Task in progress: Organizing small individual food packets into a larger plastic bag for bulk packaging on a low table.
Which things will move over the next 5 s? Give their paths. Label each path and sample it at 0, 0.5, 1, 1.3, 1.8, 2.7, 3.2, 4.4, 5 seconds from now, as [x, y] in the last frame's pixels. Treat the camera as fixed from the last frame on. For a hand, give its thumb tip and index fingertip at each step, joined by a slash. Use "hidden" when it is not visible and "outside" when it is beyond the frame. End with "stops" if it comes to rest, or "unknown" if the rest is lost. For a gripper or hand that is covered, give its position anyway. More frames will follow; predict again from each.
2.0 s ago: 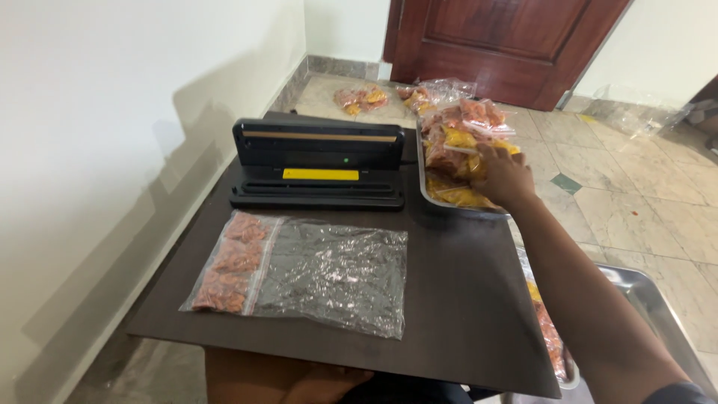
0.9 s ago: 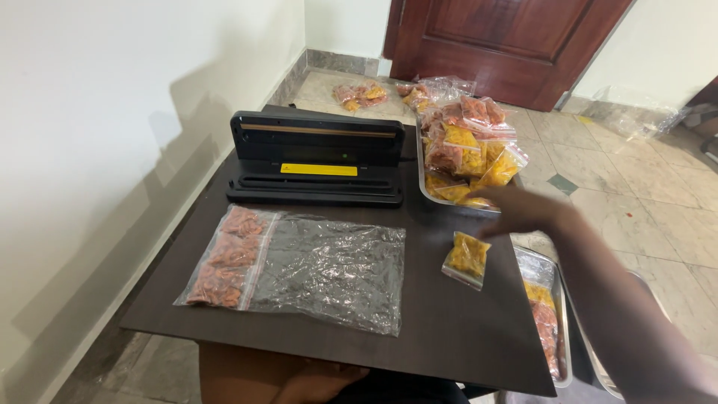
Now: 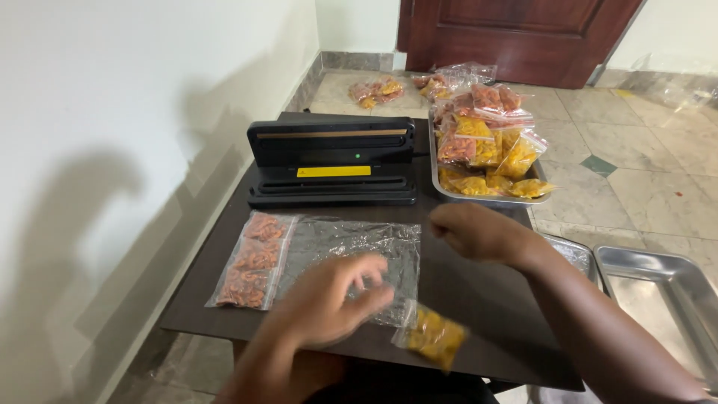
large clear plastic bag: [314, 258] [327, 276] [341, 275] [341, 275] [341, 275] [324, 270] [314, 266] [311, 256] [313, 250]
small yellow food packet: [433, 336] [447, 359] [421, 198] [409, 199] [404, 201] [427, 203] [435, 227] [451, 197] [433, 206]
left hand: [390, 297]/[384, 272] [420, 206]/[404, 219] [417, 191]/[421, 207] [414, 201]/[409, 196] [409, 191]/[403, 180] [375, 235]/[372, 235] [408, 235]/[388, 238] [393, 236]/[391, 249] [400, 212]/[388, 226]
right hand: [449, 239]/[443, 240] [449, 371]/[425, 350] [425, 180]/[437, 188] [421, 178]/[423, 202] [413, 205]/[425, 162] [449, 194]/[441, 190] [441, 218]/[434, 218] [453, 190]/[450, 179] [438, 198]/[432, 190]

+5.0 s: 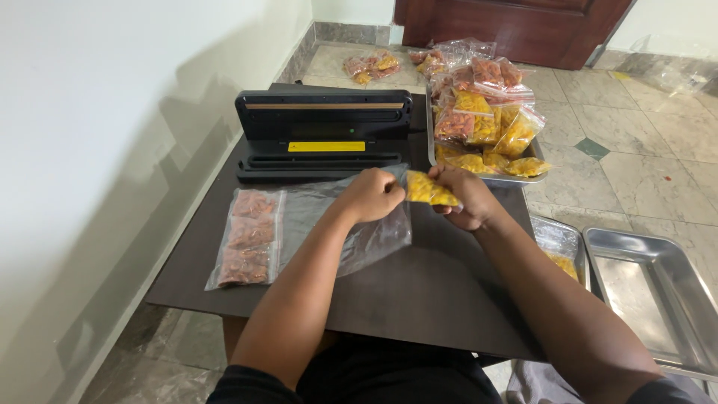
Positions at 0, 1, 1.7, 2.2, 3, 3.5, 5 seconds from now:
large clear plastic bag: [307, 230] [313, 227] [359, 231] [399, 238] [376, 245] [297, 230] [290, 229]
small yellow food packet: [430, 190] [417, 211] [348, 244] [347, 265] [330, 266] [247, 253] [247, 253]
small yellow food packet: hidden hidden hidden [469, 162] [469, 162] [467, 161] [389, 205]
left hand: [396, 194]/[383, 208] [401, 185]/[382, 199] [479, 220]/[461, 229] [487, 276]/[479, 252] [309, 282]/[313, 258] [221, 273]/[232, 250] [390, 201]/[374, 161]
right hand: [435, 182]/[430, 173] [421, 192]/[413, 199] [386, 236]/[383, 242] [401, 250]/[411, 258] [381, 251]/[372, 239] [456, 163]/[476, 142] [401, 205]/[414, 164]

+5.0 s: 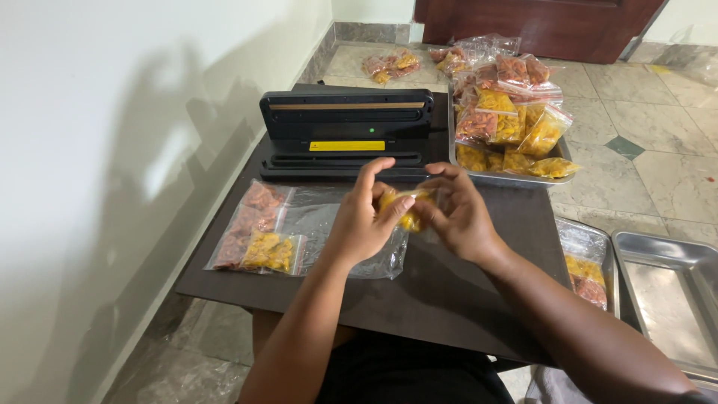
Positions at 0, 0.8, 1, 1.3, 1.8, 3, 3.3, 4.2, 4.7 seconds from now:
large clear plastic bag: [311, 230] [311, 230] [311, 230] [311, 232] [333, 236] [415, 270] [400, 265] [326, 235] [313, 235]
small yellow food packet: [406, 209] [410, 199] [425, 189] [433, 250] [369, 237] [369, 264] [281, 232] stops
small yellow food packet: [553, 168] [553, 168] [553, 168] [553, 168] [553, 168] [553, 168] [553, 168] [553, 168] [502, 175]
left hand: [407, 205]/[392, 164] [401, 184]/[394, 185] [397, 197]/[379, 181] [405, 258]/[375, 254] [428, 253]/[414, 263] [365, 282]/[360, 247] [326, 264]/[322, 242] [320, 241]/[305, 220] [295, 238]/[288, 216]
right hand: [418, 208]/[432, 167] [417, 200]/[434, 161] [438, 187]/[445, 174] [437, 234]/[432, 235] [402, 237]/[393, 229] [403, 252]/[385, 244] [387, 266]/[377, 252] [409, 301]/[391, 227] [534, 169]/[549, 122]

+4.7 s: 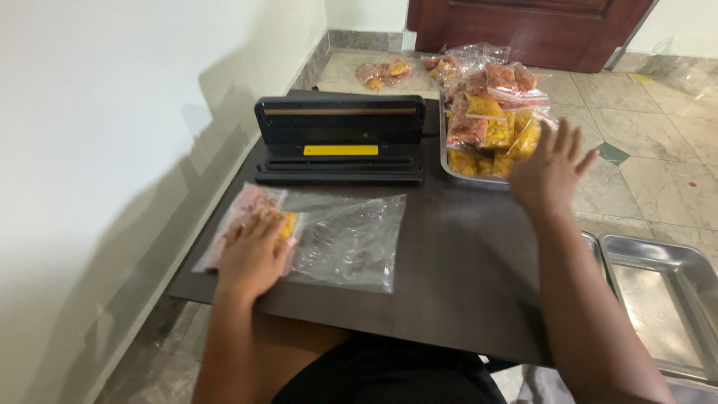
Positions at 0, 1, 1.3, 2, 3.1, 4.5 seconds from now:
large clear plastic bag: [309, 236] [295, 231] [295, 231] [297, 229] [377, 240] [403, 242]
small yellow food packet: [496, 176] [408, 186] [404, 204] [413, 209] [382, 224] [384, 210]
left hand: [291, 238]/[284, 216] [399, 192]/[400, 185] [395, 199]/[392, 177] [380, 231]/[359, 239] [499, 260]/[474, 273] [356, 249]/[345, 224]
right hand: [525, 170]/[538, 124] [413, 194]/[432, 161] [410, 206]/[418, 175] [426, 204]/[418, 203] [398, 231]/[397, 215] [393, 237]/[396, 231]

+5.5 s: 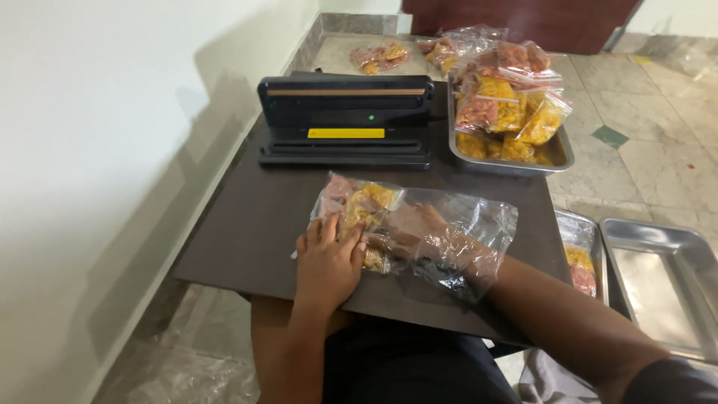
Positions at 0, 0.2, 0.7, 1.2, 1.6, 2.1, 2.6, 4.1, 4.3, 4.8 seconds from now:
large clear plastic bag: [413, 233] [410, 238] [410, 229] [408, 231] [407, 231] [403, 232] [378, 221] [319, 220] stops
small yellow food packet: [359, 222] [358, 224] [364, 221] [290, 205] stops
left hand: [361, 245]/[358, 226] [361, 246]/[358, 227] [358, 244]/[352, 223] [356, 247]/[347, 223] [358, 245]/[345, 222] [360, 245]/[353, 223] [336, 242]/[328, 220] [395, 267]/[391, 271] [392, 273]/[387, 277] [420, 291]/[414, 272]
right hand: [353, 230]/[373, 229] [373, 206]/[372, 227] [402, 200]/[376, 196] [380, 247]/[383, 218] [387, 244]/[391, 240] [374, 230]/[381, 218] [389, 258]/[381, 195] [417, 205]/[385, 184] [418, 212]/[394, 203] [485, 149]/[506, 135]

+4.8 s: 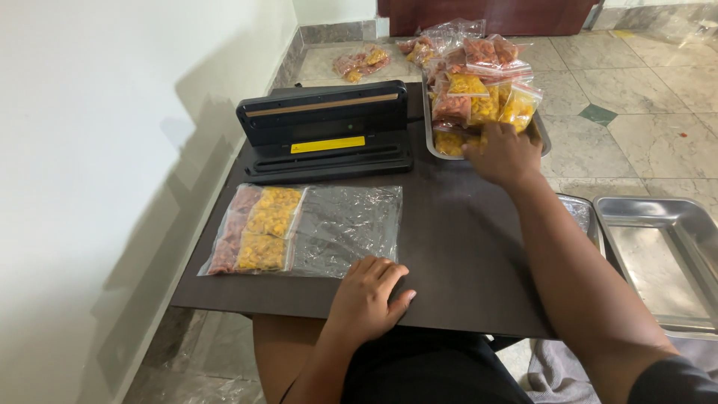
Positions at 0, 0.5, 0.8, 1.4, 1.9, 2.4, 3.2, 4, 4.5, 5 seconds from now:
small yellow food packet: hidden hidden [415, 168] [425, 213] [425, 213] [425, 213] [425, 213] [418, 217] [417, 203] [425, 206]
small yellow food packet: hidden hidden hidden hidden hidden [477, 130] [415, 188] [410, 189] [438, 171] [432, 178]
right hand: [462, 144]/[483, 128] [455, 145]/[467, 139] [416, 183]/[421, 175] [425, 169]/[431, 164] [476, 134]/[496, 123] [469, 125]/[470, 130] [453, 134]/[485, 109] [402, 205]/[396, 187] [424, 204]/[412, 205] [437, 211]/[445, 210]

